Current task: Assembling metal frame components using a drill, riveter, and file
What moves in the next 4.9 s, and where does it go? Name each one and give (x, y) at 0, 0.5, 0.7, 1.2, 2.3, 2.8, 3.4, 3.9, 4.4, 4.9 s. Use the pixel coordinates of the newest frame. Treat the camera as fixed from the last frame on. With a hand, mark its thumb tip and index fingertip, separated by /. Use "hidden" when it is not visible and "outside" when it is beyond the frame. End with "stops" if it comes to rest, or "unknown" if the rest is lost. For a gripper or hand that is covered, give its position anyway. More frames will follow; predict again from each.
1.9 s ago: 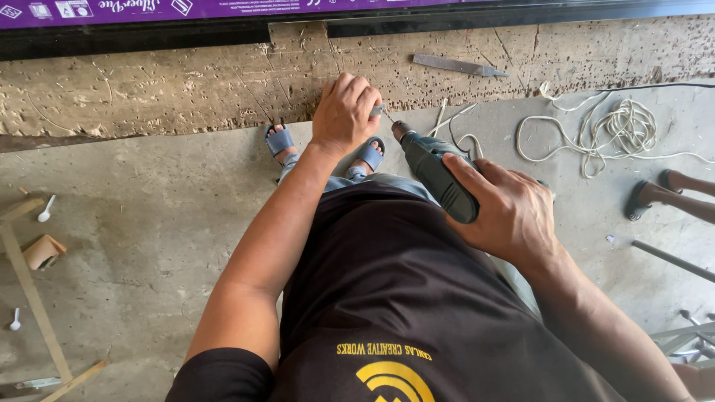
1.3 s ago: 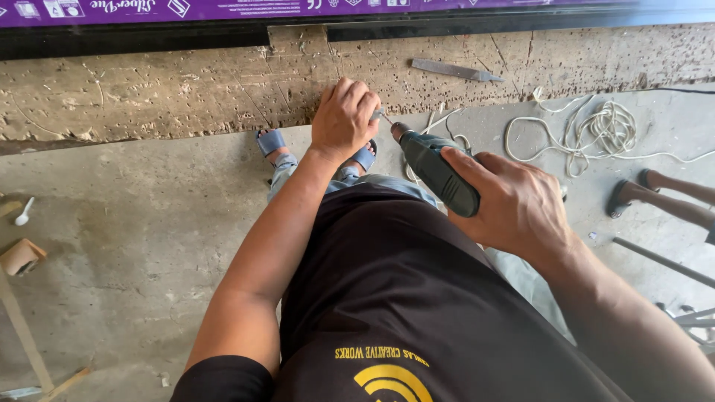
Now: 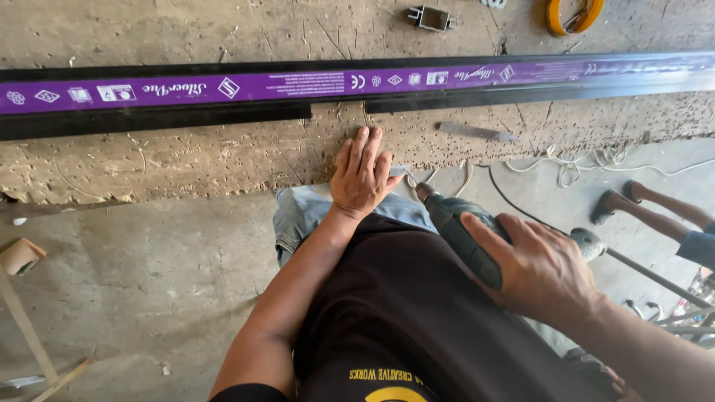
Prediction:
dark teal electric drill: (466, 231) (465, 230) (464, 223) (476, 248) (472, 260) (479, 260) (479, 260) (477, 262) (470, 258) (466, 256)
small silver metal bracket: (398, 171) (399, 173) (401, 175) (396, 172) (400, 172) (407, 174) stops
left hand: (407, 173)/(383, 159) (407, 171)/(381, 161) (402, 171)/(382, 159) (403, 175)/(387, 151) (394, 177)/(389, 165) (398, 173)/(390, 173) (412, 179)/(399, 167) stops
right hand: (481, 267)/(466, 218) (478, 263)/(457, 213) (462, 265)/(456, 206) (480, 297)/(481, 236) (466, 295)/(477, 249) (470, 297)/(484, 248) (469, 296)/(484, 247) (468, 295)/(482, 248) (463, 295)/(475, 247) (464, 294)/(472, 245)

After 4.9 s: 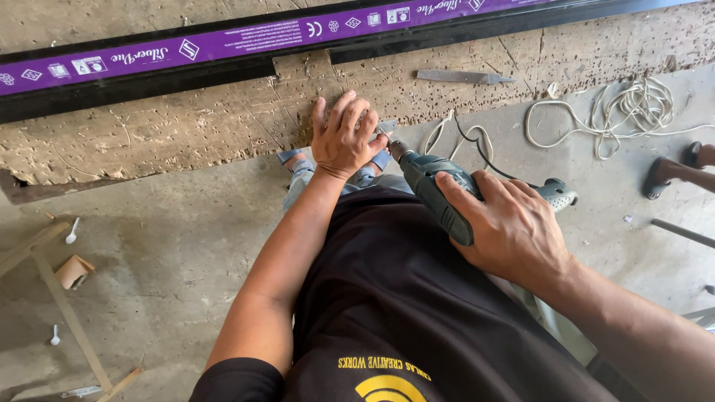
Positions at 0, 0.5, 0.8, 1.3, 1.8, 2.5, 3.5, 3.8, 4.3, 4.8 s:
dark teal electric drill: (438, 189) (434, 187) (421, 175) (423, 167) (417, 137) (411, 150) (683, 188) outside outside (633, 39)
small silver metal bracket: (387, 126) (384, 127) (377, 126) (381, 124) (380, 123) (385, 126) hidden hidden (317, 139) (273, 66)
left hand: (383, 126)/(371, 116) (385, 126)/(368, 111) (385, 127)/(365, 106) (377, 123)/(365, 111) (382, 126)/(364, 110) (390, 127)/(370, 106) (397, 133)/(397, 116) (408, 130)/(396, 114) (324, 143)/(313, 132) (278, 77)/(276, 68)
right hand: (442, 233)/(442, 175) (438, 229)/(435, 170) (439, 214)/(421, 157) (434, 222)/(421, 152) (429, 188)/(414, 117) (413, 207)/(406, 136) (679, 231)/(685, 169) outside outside (576, 53)/(652, 24)

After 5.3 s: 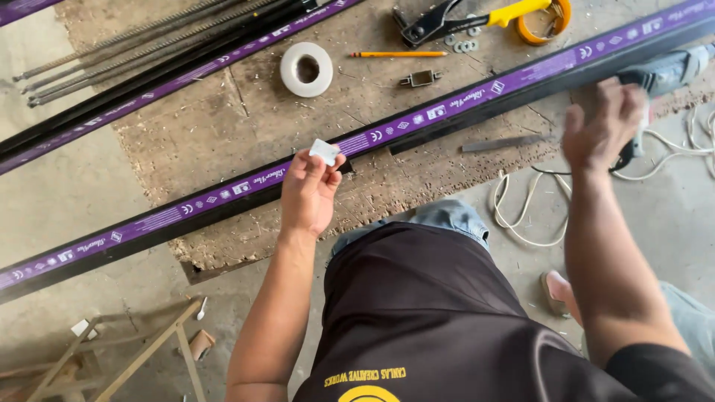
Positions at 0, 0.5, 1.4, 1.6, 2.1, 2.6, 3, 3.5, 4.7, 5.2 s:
small silver metal bracket: (324, 152) (395, 144) (442, 132) (419, 145) (378, 171) (369, 173) (417, 172) (369, 169) (318, 166) (372, 165)
flat metal file: (505, 143) (505, 143) (500, 149) (518, 130) (408, 161) (389, 164) (386, 142) (384, 149) (427, 110) (362, 162)
left hand: (320, 160)/(322, 153) (410, 147)/(393, 136) (448, 141)/(425, 109) (427, 157)/(411, 127) (384, 174)/(378, 145) (385, 171)/(383, 151) (433, 166)/(433, 163) (391, 169)/(389, 153) (308, 174)/(309, 149) (370, 170)/(368, 171)
right hand: (574, 108)/(608, 86) (563, 126)/(599, 108) (523, 153)/(524, 143) (542, 150)/(544, 139) (469, 178)/(441, 169) (450, 184)/(421, 169) (453, 170)/(425, 158) (455, 167)/(419, 160) (463, 150)/(445, 124) (427, 207)/(394, 188)

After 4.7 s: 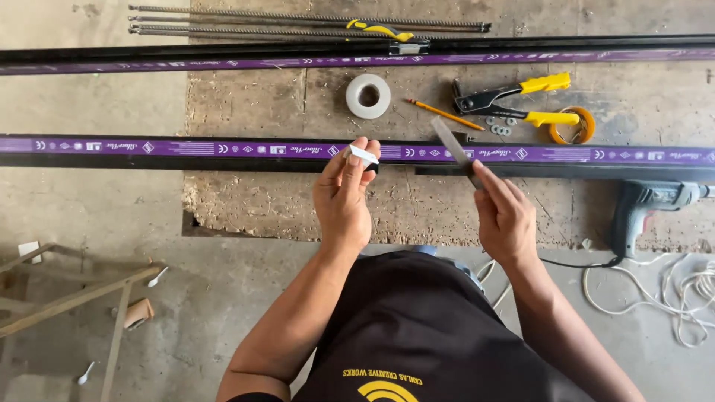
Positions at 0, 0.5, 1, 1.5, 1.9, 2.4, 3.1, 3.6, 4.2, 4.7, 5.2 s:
dark teal electric drill: (651, 199) (651, 199) (651, 199) (651, 199) (651, 199) (651, 199) (657, 197) (668, 200) (661, 202) (638, 201) (638, 201)
small silver metal bracket: (363, 156) (409, 170) (352, 157) (288, 176) (412, 220) hidden hidden hidden hidden hidden (412, 165)
flat metal file: (459, 154) (398, 169) (443, 189) (476, 208) (508, 201) stops
long notched black frame rail with purple film: (393, 154) (393, 154) (393, 154) (393, 154) (393, 154) (393, 154) (394, 170) (378, 182) (388, 166) (384, 173) (387, 172)
left hand: (354, 157)/(361, 141) (407, 172)/(403, 173) (359, 158)/(349, 150) (299, 182)/(285, 180) (408, 217)/(406, 214) (390, 186)/(388, 155) (366, 198)/(363, 157) (348, 204)/(348, 173) (374, 185)/(373, 160) (362, 186)/(365, 165) (360, 183)/(358, 159)
right hand: (481, 192)/(474, 164) (443, 216)/(425, 187) (477, 228)/(459, 205) (490, 226)/(486, 209) (438, 228)/(441, 197) (532, 211)/(521, 208) (603, 199)/(680, 209) (617, 215)/(691, 205) (612, 215)/(671, 203) (549, 175)/(550, 164) (417, 164)/(411, 156)

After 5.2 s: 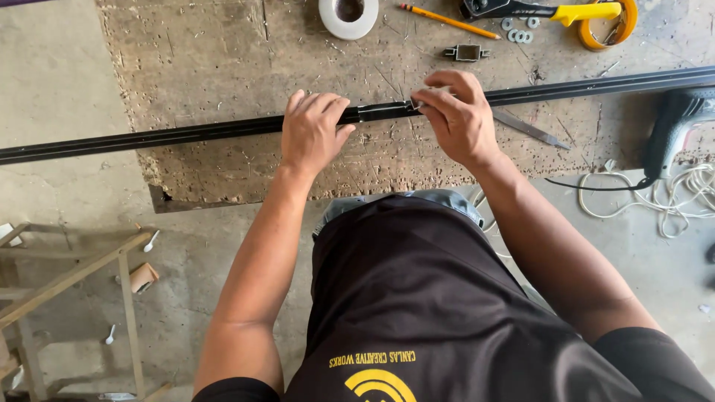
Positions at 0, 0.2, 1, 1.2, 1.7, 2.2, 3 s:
small silver metal bracket: (417, 104) (403, 101) (388, 98) (389, 95) (377, 112) stops
small dark rectangular metal profile offcut: (467, 53) (467, 53) (467, 53) (467, 53) (467, 53) (467, 53) (378, 112)
left hand: (353, 129)/(347, 100) (353, 127)/(348, 101) (340, 113)/(344, 109) (349, 117)/(355, 107) (374, 121)/(372, 112) (378, 112)/(374, 101) (365, 130)/(365, 100)
right hand: (422, 101)/(415, 91) (401, 105)/(404, 101) (393, 102)/(398, 99) (398, 99)/(399, 97) (384, 114)/(384, 110) (471, 69)/(476, 37) (391, 122)/(387, 100)

